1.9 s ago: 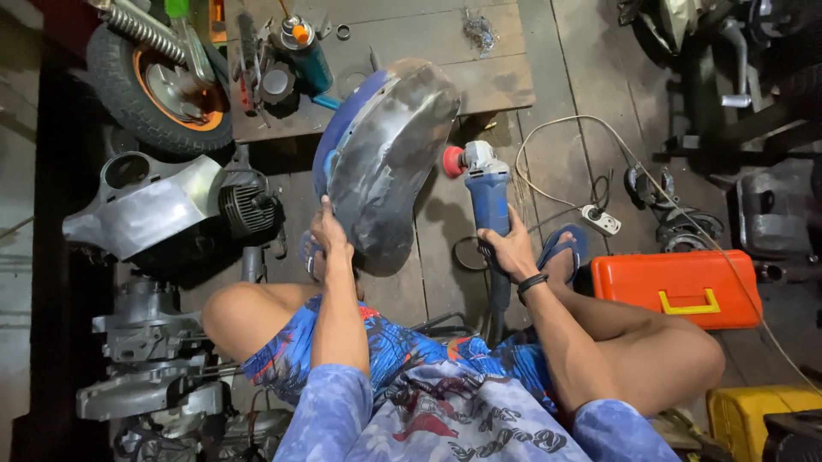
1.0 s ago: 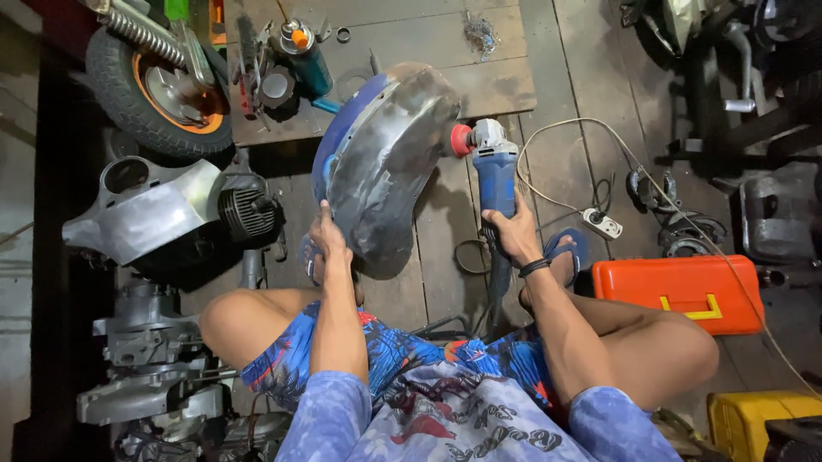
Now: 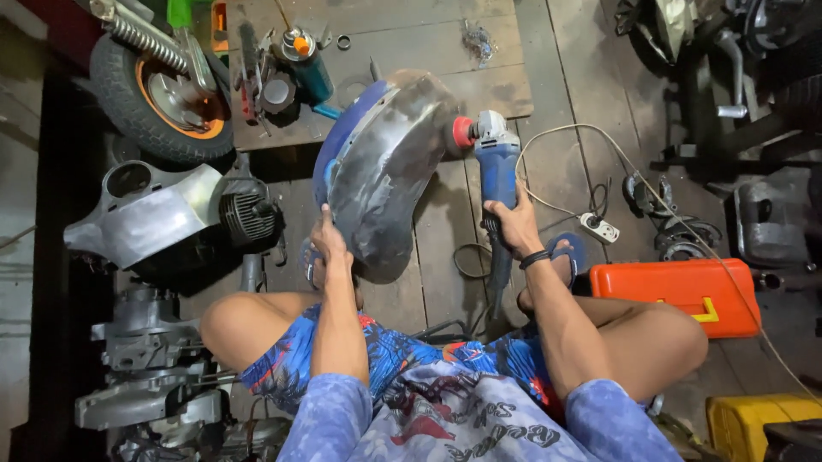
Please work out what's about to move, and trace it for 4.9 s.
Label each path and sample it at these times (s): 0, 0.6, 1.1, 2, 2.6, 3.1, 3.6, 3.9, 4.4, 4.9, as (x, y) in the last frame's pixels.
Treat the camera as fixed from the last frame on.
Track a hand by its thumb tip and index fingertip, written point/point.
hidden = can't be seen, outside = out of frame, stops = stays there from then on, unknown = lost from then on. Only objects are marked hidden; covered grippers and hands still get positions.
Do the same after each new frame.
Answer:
blue and bare-metal scooter fender: (381, 166) (381, 164) (385, 166) (411, 155) (409, 151) (414, 146) (417, 147) (406, 150) (381, 169) (382, 177)
blue angle grinder with red wire brush: (498, 175) (493, 181) (503, 178) (568, 192) (561, 190) (557, 206) (552, 209) (536, 222) stops
teal gas canister torch with orange knob: (311, 72) (311, 72) (311, 72) (311, 72) (311, 72) (311, 72) (311, 72) (311, 72) (311, 72) (299, 39)
left hand: (325, 203)/(337, 213) (325, 203)/(338, 213) (327, 204)/(342, 215) (390, 221)/(390, 229) (402, 225)/(394, 231) (408, 229)/(405, 238) (408, 224)/(407, 236) (402, 226)/(399, 237) (398, 233)/(394, 235) (395, 232)/(389, 231)
right hand: (480, 206)/(499, 179) (483, 208)/(493, 189) (492, 201)/(500, 188) (591, 187)/(568, 190) (583, 181)/(553, 176) (566, 198)/(554, 210) (545, 210)/(572, 208) (534, 92)/(543, 83) (303, 84)/(326, 32) (285, 42)/(292, 7)

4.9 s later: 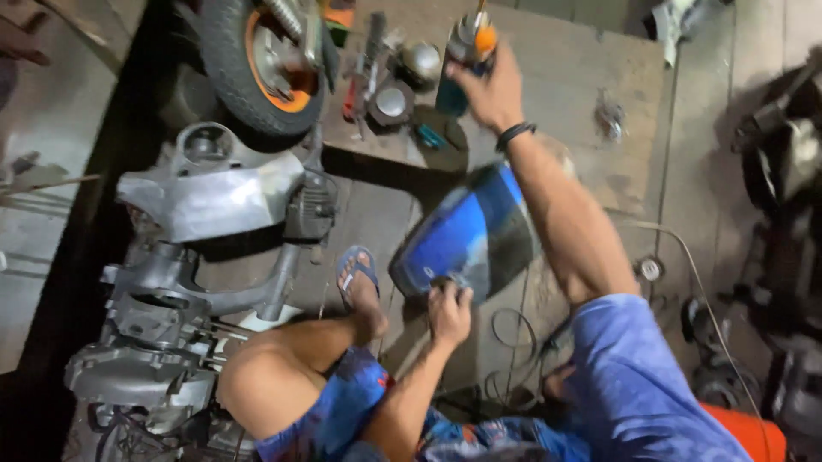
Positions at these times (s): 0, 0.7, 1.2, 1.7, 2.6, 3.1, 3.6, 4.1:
blue and bare-metal scooter fender: (475, 228) (465, 212) (477, 212) (477, 215) (560, 136) (596, 117) (574, 122) (570, 123)
teal gas canister torch with orange knob: (462, 71) (651, 357) (644, 361) (650, 360) (704, 358) (716, 367) (692, 357) (630, 337)
left hand: (469, 292)/(461, 285) (430, 222)/(433, 229) (469, 230)/(453, 214) (460, 225)/(441, 207) (569, 134)/(535, 127) (615, 95)/(584, 101) (589, 111)/(571, 112) (639, 252)/(638, 238)
right hand: (451, 72)/(476, 39) (635, 349)/(671, 306) (621, 350)/(650, 313) (631, 352)/(660, 315) (718, 343)/(752, 327) (728, 348)/(764, 332) (700, 337)/(738, 323) (631, 308)/(665, 300)

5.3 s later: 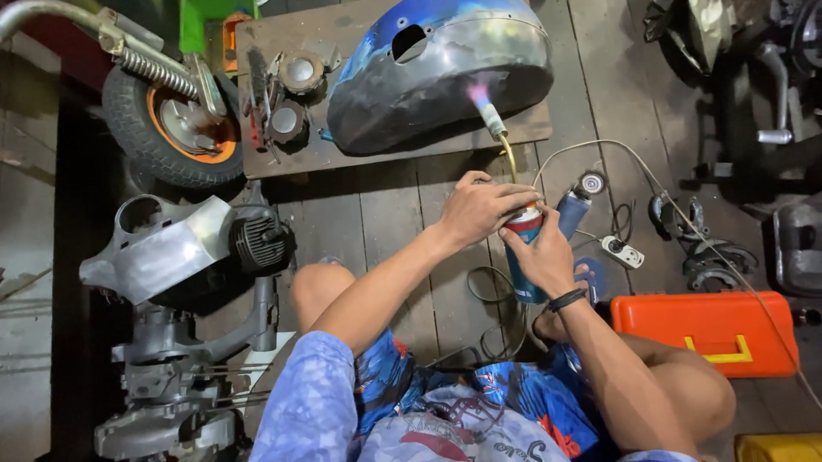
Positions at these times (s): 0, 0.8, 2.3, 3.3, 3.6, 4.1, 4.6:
left hand: (522, 210)/(534, 195) (388, 229)/(392, 215) (379, 229)/(381, 211) (366, 231)/(375, 215) stops
right hand: (504, 230)/(541, 210) (514, 220)/(550, 205) (505, 220)/(542, 204) (505, 213)/(544, 200) stops

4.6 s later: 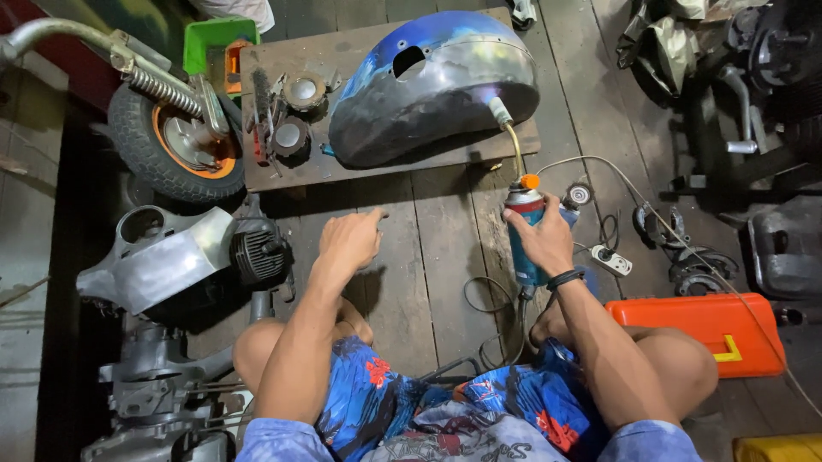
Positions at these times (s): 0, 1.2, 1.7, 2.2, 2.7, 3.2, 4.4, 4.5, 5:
teal gas canister torch with orange knob: (529, 237) (525, 238) (500, 239) (481, 241) (477, 243) (482, 242) (529, 244) stops
left hand: (376, 234)/(378, 219) (373, 236)/(373, 217) (337, 226)/(333, 205) (300, 230)/(292, 212) (295, 230)/(288, 212) (298, 228)/(292, 211) (339, 211)/(331, 187) stops
right hand: (506, 208)/(541, 197) (503, 213)/(539, 198) (473, 222)/(507, 197) (451, 229)/(483, 199) (449, 233)/(478, 202) (456, 231)/(485, 202) (506, 223)/(542, 204) stops

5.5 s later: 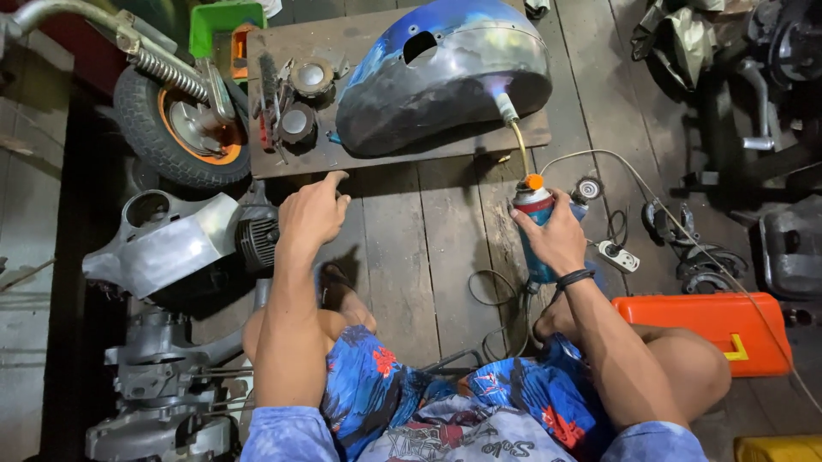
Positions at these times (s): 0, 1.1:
teal gas canister torch with orange knob: (538, 234) (499, 232)
left hand: (341, 199)/(337, 178) (322, 205)/(322, 186)
right hand: (517, 213)/(552, 194) (473, 220)/(503, 189)

